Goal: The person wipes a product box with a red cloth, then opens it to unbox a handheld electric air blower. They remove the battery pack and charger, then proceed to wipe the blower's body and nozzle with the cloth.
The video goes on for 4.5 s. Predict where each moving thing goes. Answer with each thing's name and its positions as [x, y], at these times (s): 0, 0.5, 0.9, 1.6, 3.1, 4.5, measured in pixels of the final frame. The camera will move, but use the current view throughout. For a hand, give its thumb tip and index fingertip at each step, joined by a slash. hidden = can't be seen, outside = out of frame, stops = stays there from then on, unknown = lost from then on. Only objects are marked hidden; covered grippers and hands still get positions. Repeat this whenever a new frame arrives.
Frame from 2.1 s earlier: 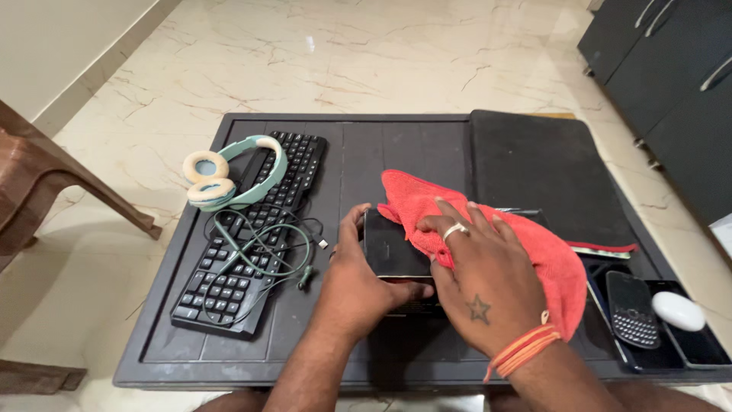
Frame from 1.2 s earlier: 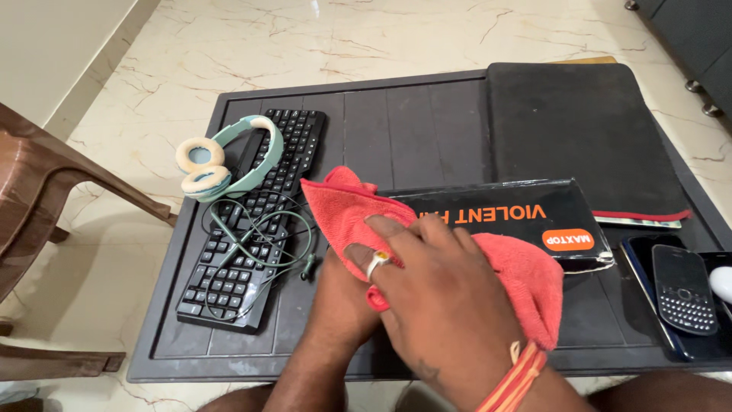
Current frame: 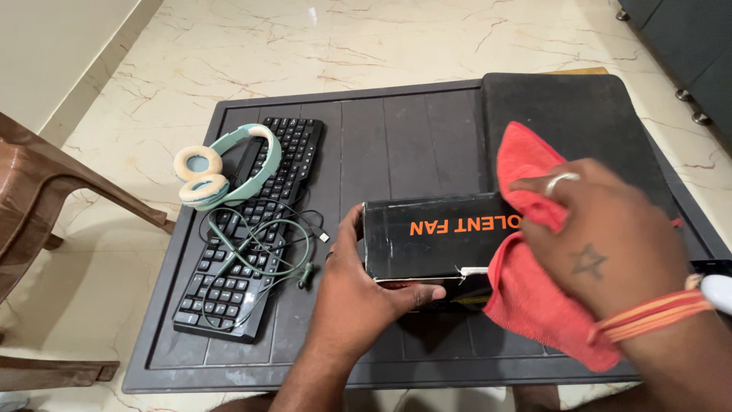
red cleaning cloth: [538, 240] [444, 251] [492, 237] [543, 203] [419, 258] [541, 251]
black cardboard product box: [480, 250] [478, 246] [469, 248] [465, 263] [467, 271] [451, 278]
left hand: [439, 293]/[361, 206] [427, 288]/[367, 208] [438, 291]/[361, 206] [418, 249]/[367, 218] [279, 231]/[365, 223] [369, 237]/[359, 238]
right hand: [534, 217]/[533, 194] [451, 272]/[430, 232] [483, 238]/[471, 207] [579, 174]/[551, 145] [389, 322]/[369, 259] [492, 192]/[487, 178]

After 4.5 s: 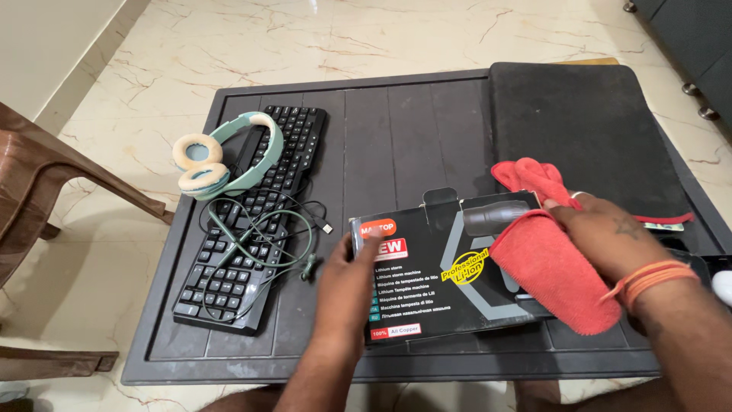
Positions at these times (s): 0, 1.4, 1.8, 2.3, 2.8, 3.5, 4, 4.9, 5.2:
red cleaning cloth: [551, 246] [594, 194] [502, 210] [456, 169] [415, 219] [501, 229] [482, 232] [468, 278] [519, 272]
black cardboard product box: [457, 272] [475, 212] [423, 211] [425, 232] [421, 222] [398, 218] [402, 260] [433, 263] [433, 270]
left hand: [375, 229]/[364, 231] [379, 235]/[362, 215] [338, 219]/[362, 182] [378, 231]/[379, 173] [349, 243]/[365, 214] [326, 219]/[371, 211] [329, 246]/[377, 220] [334, 221]/[359, 243] [339, 219]/[363, 244]
right hand: [502, 185]/[496, 170] [606, 212]/[590, 203] [515, 198]/[484, 159] [444, 212]/[411, 150] [506, 281]/[452, 258] [487, 221]/[479, 168] [456, 243]/[465, 179] [390, 315]/[379, 267] [485, 220]/[489, 182]

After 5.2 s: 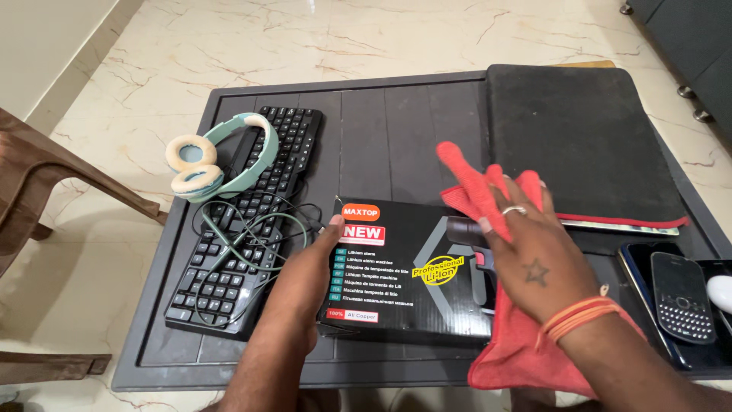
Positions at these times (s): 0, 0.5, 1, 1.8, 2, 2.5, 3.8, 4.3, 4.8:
red cleaning cloth: [515, 275] [457, 277] [527, 280] [566, 169] [593, 166] [558, 135] [585, 244] [619, 106] [563, 142]
black cardboard product box: [429, 272] [422, 262] [427, 269] [433, 225] [457, 225] [445, 233] [455, 220] [388, 177] [409, 214]
left hand: [335, 221]/[359, 245] [333, 232]/[357, 251] [326, 218]/[348, 248] [318, 221]/[356, 229] [354, 225]/[381, 231] [361, 221]/[404, 235] [348, 224]/[376, 231] [331, 213]/[290, 187] [380, 240]/[327, 177]
right hand: [481, 223]/[485, 184] [370, 342]/[354, 279] [511, 208]/[521, 211] [598, 134]/[568, 120] [645, 120]/[614, 98] [505, 205]/[503, 129] [626, 157]/[640, 186] [645, 125]/[653, 101] [549, 154]/[534, 158]

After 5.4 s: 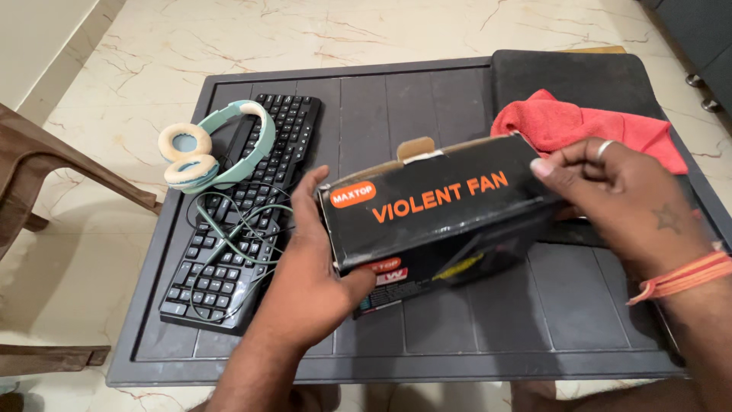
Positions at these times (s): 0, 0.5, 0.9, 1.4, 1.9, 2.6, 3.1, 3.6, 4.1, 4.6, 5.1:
black cardboard product box: [437, 223] [444, 224] [444, 225] [449, 229] [453, 226] [452, 229] [445, 221] [426, 224] [432, 229] [450, 222] [466, 228]
left hand: [371, 267]/[325, 168] [372, 255]/[339, 177] [389, 226]/[351, 183] [420, 286]/[351, 182] [390, 226]/[364, 196] [365, 227]/[337, 155] [402, 259]/[376, 210] [441, 249]/[404, 161] [416, 234]/[376, 173] [402, 235]/[317, 176] [399, 246]/[339, 190]
right hand: [542, 170]/[546, 173] [537, 170]/[556, 171] [563, 148]/[554, 169] [537, 162]/[533, 180] [647, 103]/[570, 146] [628, 129]/[547, 189] [557, 180]/[484, 159] [411, 323]/[505, 197] [464, 330]/[471, 193] [550, 280]/[476, 201] [571, 269]/[552, 153]

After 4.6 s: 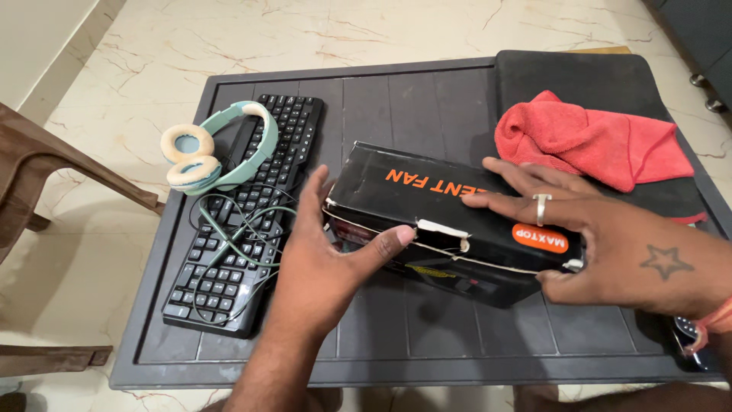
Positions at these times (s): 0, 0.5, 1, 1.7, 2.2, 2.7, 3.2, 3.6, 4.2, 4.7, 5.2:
black cardboard product box: [452, 223] [468, 229] [473, 234] [470, 234] [468, 237] [465, 240] [468, 243] [464, 236] [468, 242] [477, 247] [479, 248]
left hand: [404, 237]/[318, 176] [401, 248]/[340, 190] [389, 282]/[347, 183] [337, 186]/[350, 202] [351, 201]/[362, 203] [344, 213]/[349, 188] [338, 238]/[366, 220] [338, 195]/[348, 198] [354, 206]/[351, 182] [338, 238]/[371, 223] [343, 235]/[374, 219]
right hand: [552, 281]/[478, 201] [574, 270]/[555, 153] [590, 267]/[552, 167] [624, 149]/[558, 174] [559, 160]/[545, 171] [556, 183]/[540, 171] [588, 229]/[554, 207] [568, 163]/[555, 174] [572, 189]/[558, 177] [588, 206]/[551, 205] [588, 204]/[551, 203]

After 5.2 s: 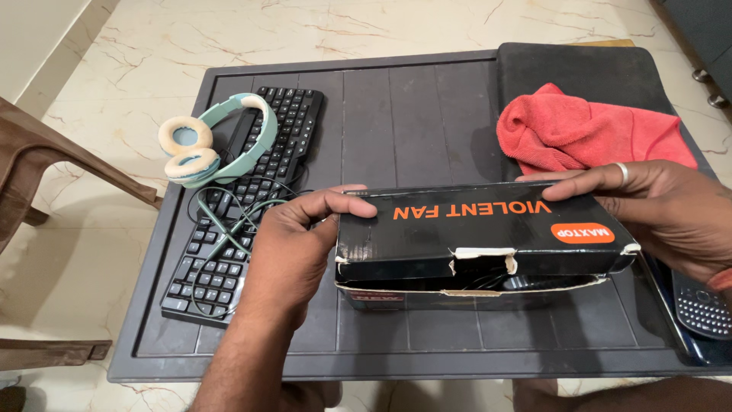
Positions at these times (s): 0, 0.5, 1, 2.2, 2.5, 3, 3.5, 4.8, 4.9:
left hand: [338, 229]/[369, 214] [338, 195]/[358, 206] [375, 217]/[367, 167] [428, 255]/[367, 176] [397, 242]/[358, 168] [307, 227]/[313, 193] [322, 234]/[332, 216] [349, 229]/[324, 261] [352, 228]/[324, 261]
right hand: [585, 199]/[548, 197] [558, 164]/[553, 177] [540, 163]/[562, 111] [497, 223]/[515, 149] [532, 202]/[519, 145] [597, 197]/[582, 174] [583, 193]/[595, 186] [565, 209]/[591, 233] [562, 209]/[589, 234]

